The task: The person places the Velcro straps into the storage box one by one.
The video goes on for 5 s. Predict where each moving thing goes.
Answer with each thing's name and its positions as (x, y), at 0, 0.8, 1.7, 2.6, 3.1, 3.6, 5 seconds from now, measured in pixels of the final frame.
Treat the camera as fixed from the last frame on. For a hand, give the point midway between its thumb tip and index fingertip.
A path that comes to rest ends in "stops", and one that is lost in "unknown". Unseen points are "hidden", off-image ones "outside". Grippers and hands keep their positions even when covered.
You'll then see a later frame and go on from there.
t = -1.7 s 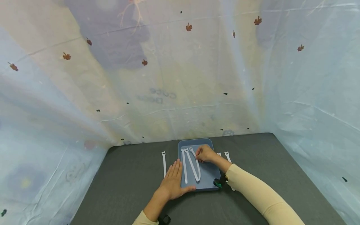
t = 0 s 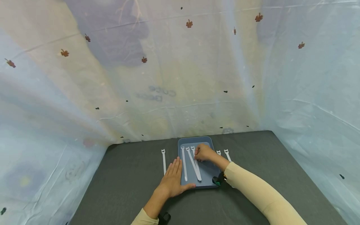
white Velcro strap: (229, 160) (229, 160) (229, 160) (235, 168) (235, 167) (235, 167) (236, 163)
right hand: (193, 158) (206, 149) (227, 153) (230, 160) (229, 161) (229, 162) (229, 157)

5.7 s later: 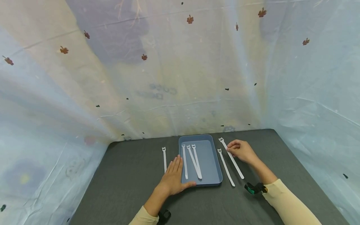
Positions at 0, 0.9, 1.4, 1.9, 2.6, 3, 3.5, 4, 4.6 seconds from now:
white Velcro strap: (232, 159) (215, 155) (208, 156) (204, 158) (202, 162) stops
right hand: (226, 149) (211, 146) (204, 148) (200, 149) (198, 153) (198, 154) stops

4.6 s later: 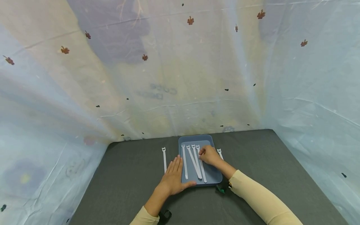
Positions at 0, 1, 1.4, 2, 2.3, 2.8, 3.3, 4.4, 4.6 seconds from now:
white Velcro strap: (221, 155) (221, 155) (221, 155) (221, 155) (229, 165) (228, 165) (227, 165) (225, 161) (225, 158)
right hand: (198, 157) (213, 146) (220, 147) (219, 150) (219, 150) (218, 152) (218, 153) (218, 146) (218, 145)

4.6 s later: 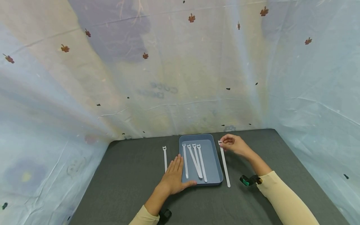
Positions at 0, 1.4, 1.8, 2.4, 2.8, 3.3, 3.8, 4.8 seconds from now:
white Velcro strap: (225, 164) (213, 158) (210, 159) (209, 162) stops
right hand: (219, 144) (209, 137) (205, 140) (203, 143) (202, 143) stops

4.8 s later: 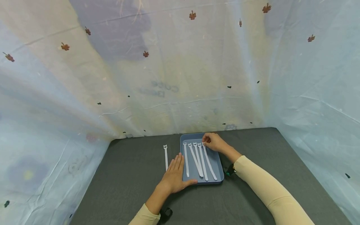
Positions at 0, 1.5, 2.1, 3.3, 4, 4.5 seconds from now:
right hand: (201, 144) (202, 143) (204, 146) (211, 165) (210, 168) (210, 168)

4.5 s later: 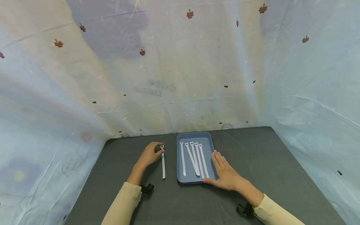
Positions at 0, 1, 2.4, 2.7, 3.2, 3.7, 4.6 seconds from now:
white Velcro strap: (164, 162) (164, 162) (164, 163) (164, 165) (166, 162) (166, 155) (178, 148)
left hand: (161, 148) (159, 147) (159, 149) (160, 150) (161, 145) (159, 138) (170, 129)

